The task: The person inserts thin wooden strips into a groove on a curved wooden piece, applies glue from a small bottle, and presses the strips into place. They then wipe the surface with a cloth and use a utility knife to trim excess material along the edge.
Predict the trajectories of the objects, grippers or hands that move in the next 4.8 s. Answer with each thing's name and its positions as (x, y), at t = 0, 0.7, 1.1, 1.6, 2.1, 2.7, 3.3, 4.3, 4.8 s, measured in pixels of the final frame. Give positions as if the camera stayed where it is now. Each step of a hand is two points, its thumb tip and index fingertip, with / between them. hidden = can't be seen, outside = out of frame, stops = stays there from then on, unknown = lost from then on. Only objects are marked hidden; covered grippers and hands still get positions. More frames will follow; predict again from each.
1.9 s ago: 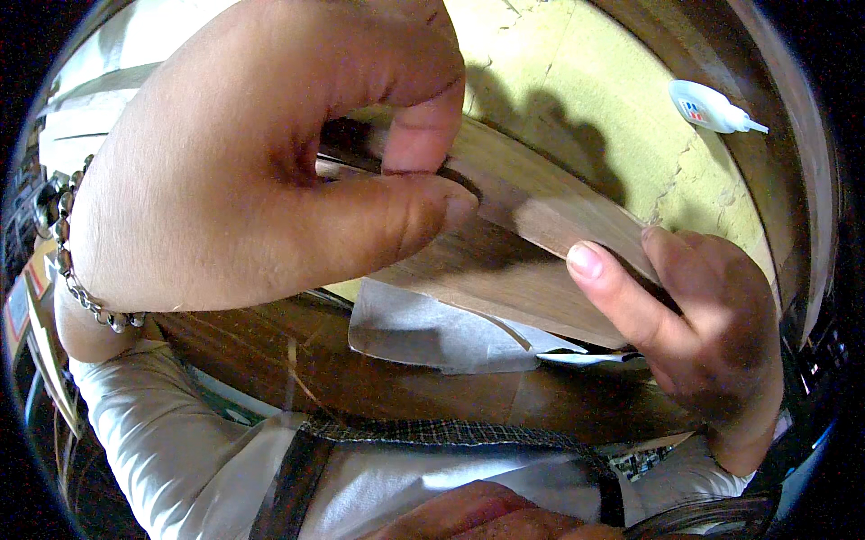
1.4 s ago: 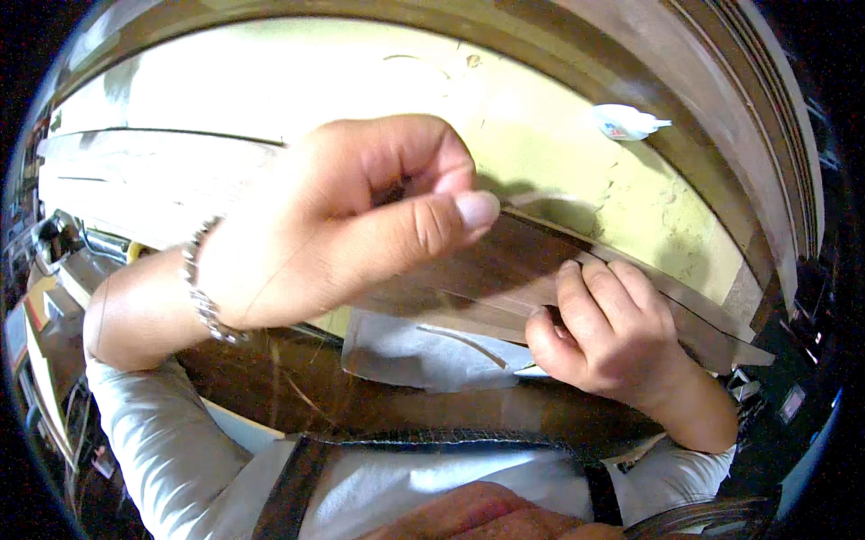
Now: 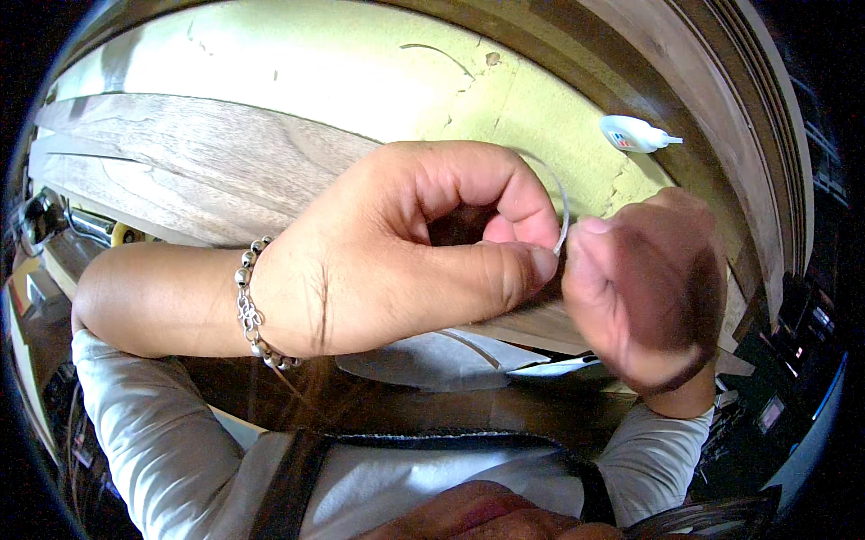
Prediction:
thin wood sliver: (562, 236) (551, 276) (551, 282) (544, 286) (540, 287) (537, 287) (540, 283) (532, 295) (535, 291)
thin curved wood strip: (546, 167) (543, 190) (541, 203) (509, 165) (495, 169) (482, 166) (563, 216) (559, 221) (558, 224)
left hand: (543, 276)/(535, 267) (514, 306)/(520, 295) (510, 319)/(512, 309) (508, 326)/(507, 312) (502, 324)/(502, 313) (501, 321)/(497, 312) (498, 320)/(487, 317) (494, 324)/(497, 319) (488, 336)/(491, 322)
right hand: (572, 257)/(560, 234) (557, 273)/(568, 267) (557, 280)/(565, 278) (558, 289)/(550, 279) (555, 286)/(550, 283) (554, 276)/(553, 281) (552, 276)/(558, 278) (537, 288)/(554, 287) (595, 255)/(599, 239)

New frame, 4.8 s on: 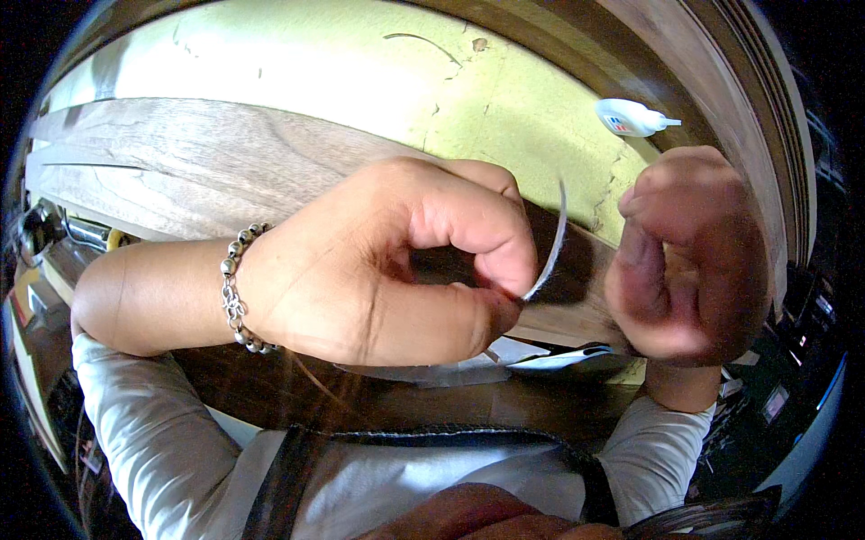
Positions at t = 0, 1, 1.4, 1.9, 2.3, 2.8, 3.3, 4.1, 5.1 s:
thin wood sliver: (539, 282) (539, 290) (539, 280) (532, 276) (569, 196) (552, 197) (540, 214) (549, 222) (549, 220)
thin curved wood strip: (562, 209) (518, 343) (590, 253) (560, 178) stops
left hand: (489, 332)/(492, 316) (481, 335)/(496, 324) (483, 330)/(488, 320) (480, 313)/(483, 308) (529, 235)/(528, 226) (505, 227)/(491, 234) (505, 244)/(488, 243) (516, 249)/(499, 253) (510, 250)/(494, 252)
right hand: (603, 242)/(608, 225) (573, 244)/(572, 248) (626, 202)/(614, 180) (563, 265)/(549, 251) (565, 214)/(569, 194) (567, 221)/(561, 179) (565, 213)/(563, 194) (555, 241)/(550, 217) (563, 237)/(556, 215)

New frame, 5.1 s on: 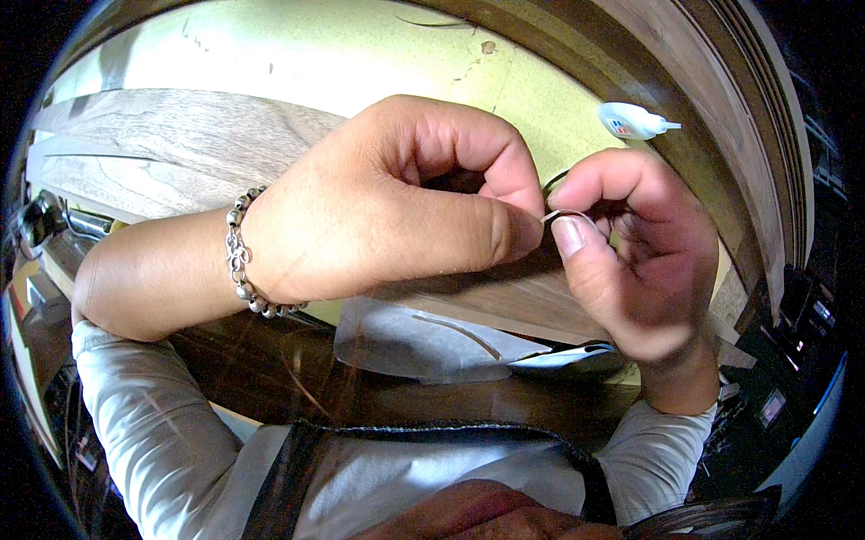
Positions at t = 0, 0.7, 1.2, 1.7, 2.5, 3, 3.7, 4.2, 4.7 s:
long wood veneer sheet: (297, 134) (297, 134) (297, 134) (297, 134) (297, 134) (447, 206) (521, 188) (522, 188) (534, 186)
thin wood sliver: (557, 213) (553, 221) (554, 201) (544, 224) (552, 254) (405, 250) (510, 217) (517, 223) (521, 220)
left hand: (521, 240)/(505, 243) (517, 250)/(498, 253) (535, 222)/(521, 228) (515, 245)/(507, 242) (491, 266)/(473, 261) (365, 270)/(367, 242) (479, 210)/(476, 196) (477, 209)/(461, 193) (498, 208)/(485, 194)
right hand: (569, 231)/(563, 210) (584, 195)/(578, 175) (600, 208)/(572, 207) (567, 230)/(567, 213) (581, 283)/(582, 273) (592, 292)/(583, 233) (580, 278)/(557, 243) (575, 281)/(544, 243) (578, 280)/(539, 237)

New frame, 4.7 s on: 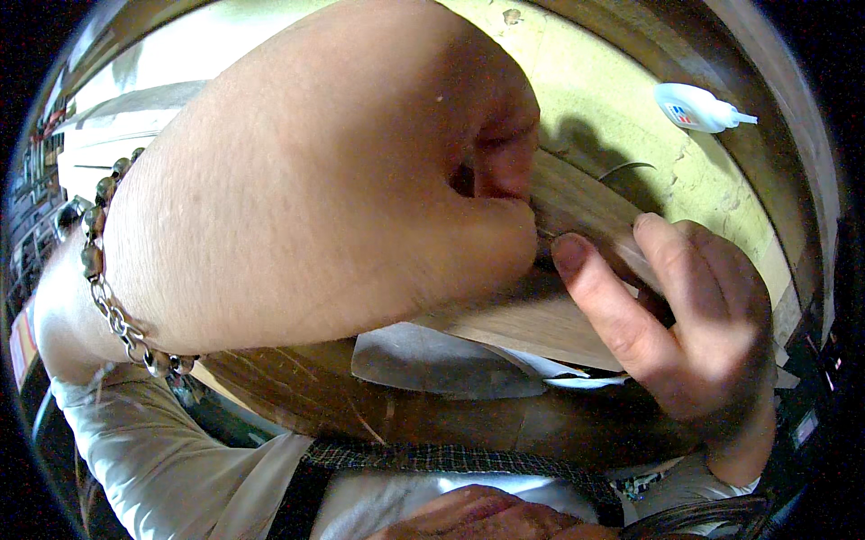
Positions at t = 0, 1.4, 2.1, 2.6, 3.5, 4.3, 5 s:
long wood veneer sheet: (557, 196) (570, 194) (511, 164) (493, 158) (495, 149) (508, 153) (519, 152)
thin wood sliver: (547, 235) hidden (562, 235) (562, 235) (560, 238) (572, 237) (583, 250)
left hand: (506, 228)/(484, 213) (497, 232)/(473, 213) (451, 236)/(558, 256) (437, 227)/(541, 246) (430, 192)/(533, 198) (440, 192)/(540, 202) (438, 198)/(533, 196)
right hand: (619, 309)/(570, 258) (628, 314)/(580, 245) (643, 308)/(597, 251) (636, 309)/(591, 255) (633, 300)/(592, 260) (641, 306)/(593, 259) (646, 298)/(609, 253)

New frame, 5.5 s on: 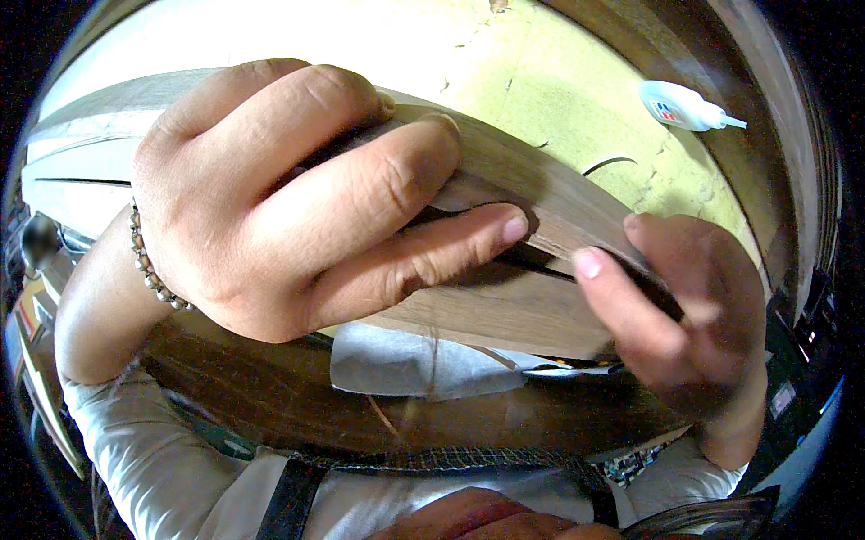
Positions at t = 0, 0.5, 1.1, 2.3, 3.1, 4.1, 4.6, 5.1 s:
small white glue bottle: (681, 107) (681, 107) (681, 182) (647, 186) (634, 148) (675, 130) (639, 127) (600, 128)
long wood veneer sheet: (480, 162) (485, 161) (523, 174) (513, 165) (460, 126) (441, 133) (486, 164) (484, 163)
left hand: (383, 216)/(486, 200) (406, 213)/(476, 188) (448, 217)/(509, 200) (442, 220)/(501, 165) (388, 198)/(456, 169) (374, 208)/(439, 176) (428, 213)/(493, 194) (415, 224)/(479, 209)
right hand: (630, 300)/(607, 264) (686, 143)/(694, 118) (688, 184)/(686, 135) (699, 215)/(675, 162) (697, 177)/(666, 114) (690, 156)/(683, 94) (668, 150)/(666, 117) (598, 293)/(578, 279)

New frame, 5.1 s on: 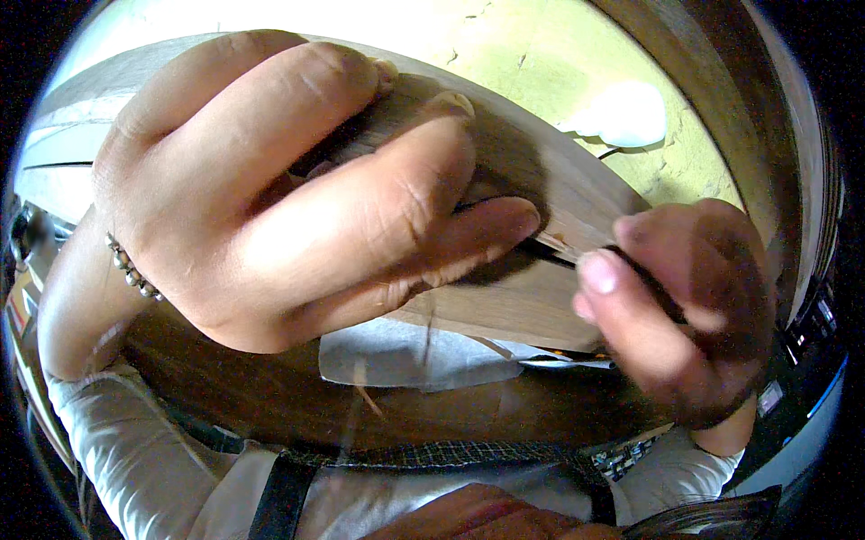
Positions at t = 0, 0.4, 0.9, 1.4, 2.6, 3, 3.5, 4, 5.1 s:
long wood veneer sheet: (495, 146) (522, 151) (532, 152) (530, 151) (518, 151) (507, 147) (494, 148) (490, 150) (470, 144)
left hand: (414, 209)/(487, 196) (417, 215)/(490, 201) (438, 214)/(500, 182) (428, 228)/(480, 159) (424, 226)/(497, 209) (413, 216)/(457, 120) (409, 207)/(499, 202) (393, 209)/(500, 218) (366, 199)/(455, 187)
right hand: (607, 293)/(594, 281) (610, 276)/(587, 269) (609, 275)/(586, 261) (606, 274)/(587, 259) (603, 288)/(574, 267) (600, 281)/(571, 259) (596, 282)/(578, 264) (592, 285)/(576, 269) (590, 308)/(583, 274)

